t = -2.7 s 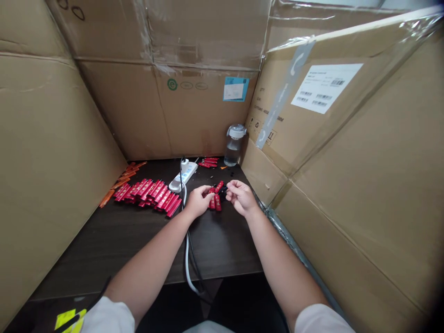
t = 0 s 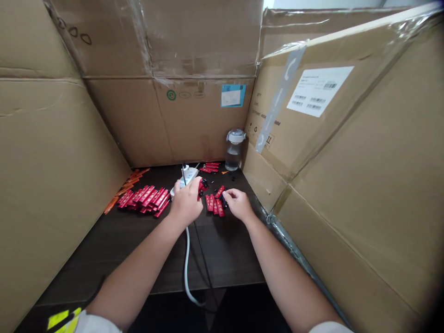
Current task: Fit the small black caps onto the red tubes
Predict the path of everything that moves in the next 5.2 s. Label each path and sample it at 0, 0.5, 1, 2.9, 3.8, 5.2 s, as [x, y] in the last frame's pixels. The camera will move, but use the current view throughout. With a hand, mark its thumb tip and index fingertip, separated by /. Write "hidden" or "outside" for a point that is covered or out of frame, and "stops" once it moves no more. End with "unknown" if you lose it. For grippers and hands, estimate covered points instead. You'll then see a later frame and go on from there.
bunch of red tubes: [201, 188] [209, 203] [207, 202] [207, 201] [208, 203] [209, 196]
left hand: [201, 195]/[205, 182] [222, 206]/[216, 200] [220, 204]/[215, 198] [217, 202]/[213, 198] [216, 204]/[218, 197] [212, 200]/[212, 195]
right hand: [223, 193]/[223, 197] [216, 200]/[216, 199] [221, 195]/[217, 195] [219, 195]/[218, 198] [219, 198]/[219, 199] [226, 195]/[224, 198]

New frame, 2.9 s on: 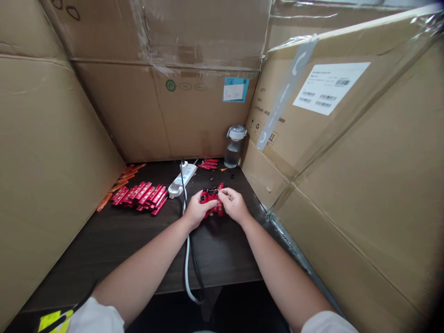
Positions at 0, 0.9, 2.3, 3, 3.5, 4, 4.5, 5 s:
left hand: [218, 200]/[213, 196] [217, 202]/[219, 195] [211, 197]/[211, 193] [205, 199]/[205, 196] [222, 201]/[219, 195] [220, 200]/[220, 197] [217, 201]/[217, 194] [220, 207]/[224, 200]
right hand: [220, 192]/[218, 196] [220, 196]/[220, 197] [225, 193]/[224, 195] [226, 192]/[225, 194] [218, 195]/[218, 196] [221, 195]/[223, 196] [220, 194]/[219, 194] [224, 197]/[223, 205]

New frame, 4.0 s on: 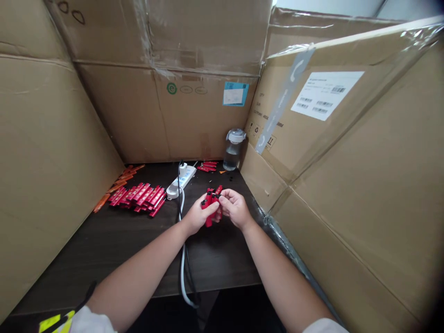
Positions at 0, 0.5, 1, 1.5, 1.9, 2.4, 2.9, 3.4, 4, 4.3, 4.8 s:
bunch of red tubes: [209, 203] [208, 203] [212, 208] [211, 205] [213, 207] [208, 201] [208, 202] [205, 201] [203, 199] [196, 192] [212, 191]
left hand: [219, 203]/[218, 200] [215, 204]/[216, 197] [218, 210]/[222, 203] [218, 210]/[217, 212] [218, 211]/[218, 214] [218, 206]/[215, 206] [220, 208]/[218, 198] [217, 206]/[213, 195] [216, 203]/[213, 196] [208, 193]/[205, 193] [211, 193]/[212, 193]
right hand: [220, 198]/[222, 199] [219, 197]/[217, 197] [222, 200]/[221, 208] [218, 198]/[217, 207] [219, 198]/[218, 205] [220, 194]/[219, 203] unknown

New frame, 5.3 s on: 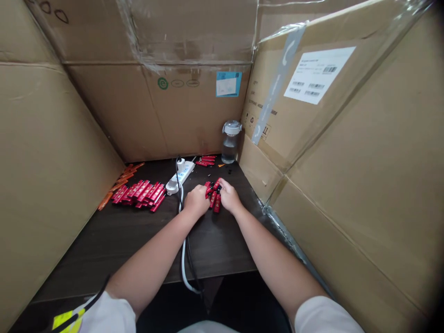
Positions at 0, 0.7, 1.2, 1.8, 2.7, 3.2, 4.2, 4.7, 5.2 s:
left hand: [207, 195]/[208, 194] [216, 192]/[217, 195] [214, 192]/[212, 189] [215, 197]/[218, 188] [211, 199]/[214, 197] [214, 193]/[213, 192] [216, 193]/[213, 192] [215, 190]/[213, 189] [218, 196]/[217, 188]
right hand: [219, 188]/[216, 177] [216, 188]/[214, 185] [216, 188]/[213, 186] [218, 191]/[214, 195] [218, 189]/[217, 198] [213, 192]/[212, 191] [219, 184]/[223, 186] [220, 183]/[220, 186] [213, 190]/[210, 192]

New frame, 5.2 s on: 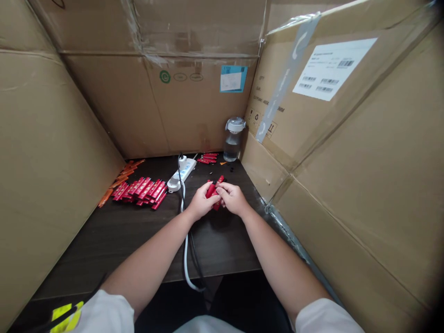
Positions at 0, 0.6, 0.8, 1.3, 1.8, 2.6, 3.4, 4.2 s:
left hand: [221, 195]/[220, 186] [220, 189]/[219, 184] [222, 193]/[223, 188] [224, 194]/[226, 189] [220, 196]/[221, 199] [221, 191]/[220, 194] [215, 190]/[216, 183] [216, 191]/[219, 186]
right hand: [217, 189]/[213, 190] [219, 188]/[216, 189] [221, 187]/[219, 191] [225, 188]/[223, 194] [222, 186]/[221, 195] unknown

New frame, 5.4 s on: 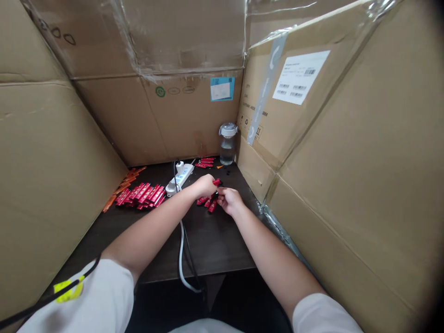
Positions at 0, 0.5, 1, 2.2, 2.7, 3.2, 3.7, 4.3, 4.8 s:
bunch of red tubes: [216, 183] [222, 184] hidden hidden [214, 180] [215, 180] [209, 193] [208, 194] [211, 196]
left hand: [218, 191]/[215, 190] [220, 183]/[220, 181] unknown

